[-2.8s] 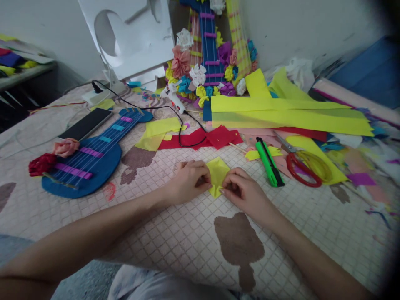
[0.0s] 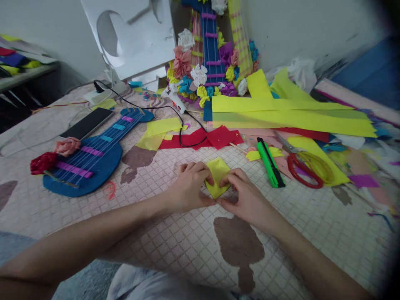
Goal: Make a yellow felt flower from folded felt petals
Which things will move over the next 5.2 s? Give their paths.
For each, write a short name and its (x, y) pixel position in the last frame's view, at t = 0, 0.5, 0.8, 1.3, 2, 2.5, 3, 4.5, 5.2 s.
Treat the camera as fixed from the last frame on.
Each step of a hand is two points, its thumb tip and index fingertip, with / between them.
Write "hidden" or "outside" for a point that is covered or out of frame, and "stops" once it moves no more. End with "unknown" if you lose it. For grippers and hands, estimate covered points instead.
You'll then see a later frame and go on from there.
left hand: (214, 202)/(211, 186) (202, 180)/(208, 178) (215, 190)/(220, 192) (216, 197)/(220, 189) (214, 196)/(217, 182) (207, 186)/(213, 176) (211, 184)/(206, 167) (198, 174)/(207, 174) (204, 169)/(215, 167)
right hand: (221, 197)/(221, 189) (218, 191)/(222, 189) (220, 191)/(222, 189) (234, 181)/(232, 178) (227, 184)/(228, 178) (222, 186)/(226, 179) (224, 185)/(225, 180) (232, 162)/(223, 161) (229, 164)/(221, 164)

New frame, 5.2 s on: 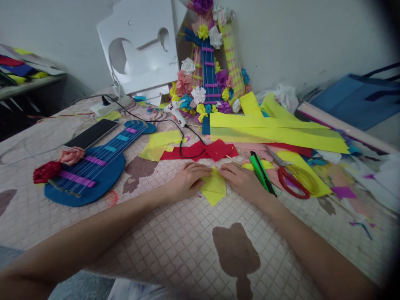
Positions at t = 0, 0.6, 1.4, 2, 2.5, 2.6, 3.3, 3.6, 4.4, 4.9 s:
small yellow felt square: (214, 187) (214, 189) (215, 194) (213, 194) (208, 194) (208, 193) (211, 189) (208, 185) (208, 191) (206, 190)
left hand: (204, 180)/(213, 178) (205, 182)/(216, 179) (203, 184)/(216, 182) (202, 184)/(215, 181) (200, 178)/(210, 175) (199, 178)/(209, 175) (209, 209)/(206, 209) (200, 197)/(198, 202) (198, 199)/(197, 201) (194, 199)/(192, 199)
right hand: (226, 176)/(219, 175) (228, 180)/(218, 178) (232, 184)/(220, 183) (233, 184)/(220, 183) (227, 187)/(217, 187) (226, 187)/(217, 186) (228, 188)/(218, 187) (227, 191)/(218, 187) (224, 202)/(219, 204) (222, 199)/(222, 201)

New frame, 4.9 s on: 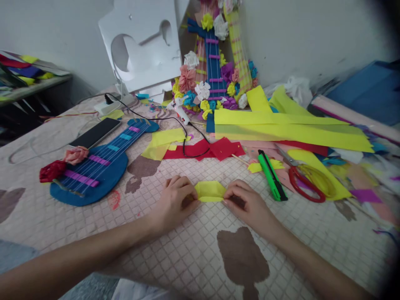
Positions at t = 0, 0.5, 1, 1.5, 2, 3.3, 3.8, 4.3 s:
small yellow felt square: (210, 192) (210, 191) (210, 191) (209, 191) (209, 191) (209, 191) (210, 195) (218, 188)
left hand: (197, 201)/(196, 201) (196, 199)/(196, 201) (196, 198)/(195, 201) (197, 198)/(195, 200) (197, 197)/(194, 201) (192, 196)/(193, 188) (201, 187)/(203, 184) (210, 191)/(204, 185)
right hand: (227, 201)/(227, 203) (226, 199)/(226, 202) (226, 199)/(225, 201) (225, 197)/(226, 200) (224, 195)/(227, 200) (235, 187)/(236, 181) (235, 188)/(233, 186) (214, 208)/(216, 202)

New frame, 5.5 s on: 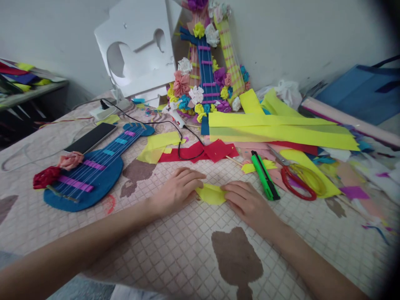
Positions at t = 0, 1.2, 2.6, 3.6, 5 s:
right hand: (230, 201)/(222, 202) (229, 199)/(228, 201) (227, 195)/(227, 199) (227, 195)/(227, 196) (225, 193)/(223, 193)

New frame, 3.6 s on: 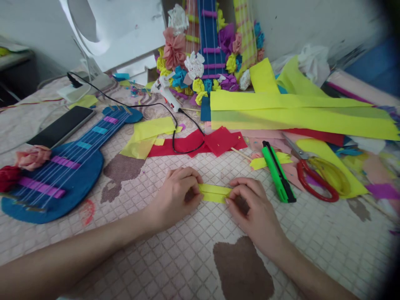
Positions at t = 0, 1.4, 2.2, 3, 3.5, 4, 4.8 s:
left hand: (197, 194)/(196, 197) (202, 194)/(203, 192) (203, 201)/(204, 197) (204, 203)/(206, 202) (203, 196)/(205, 193) (200, 208)/(198, 200) (200, 198)/(198, 202)
right hand: (232, 198)/(233, 201) (230, 196)/(227, 197) (229, 209)/(221, 200) (232, 205)/(224, 203) (234, 203)/(235, 202) (232, 210)/(234, 212) (230, 206)/(232, 211)

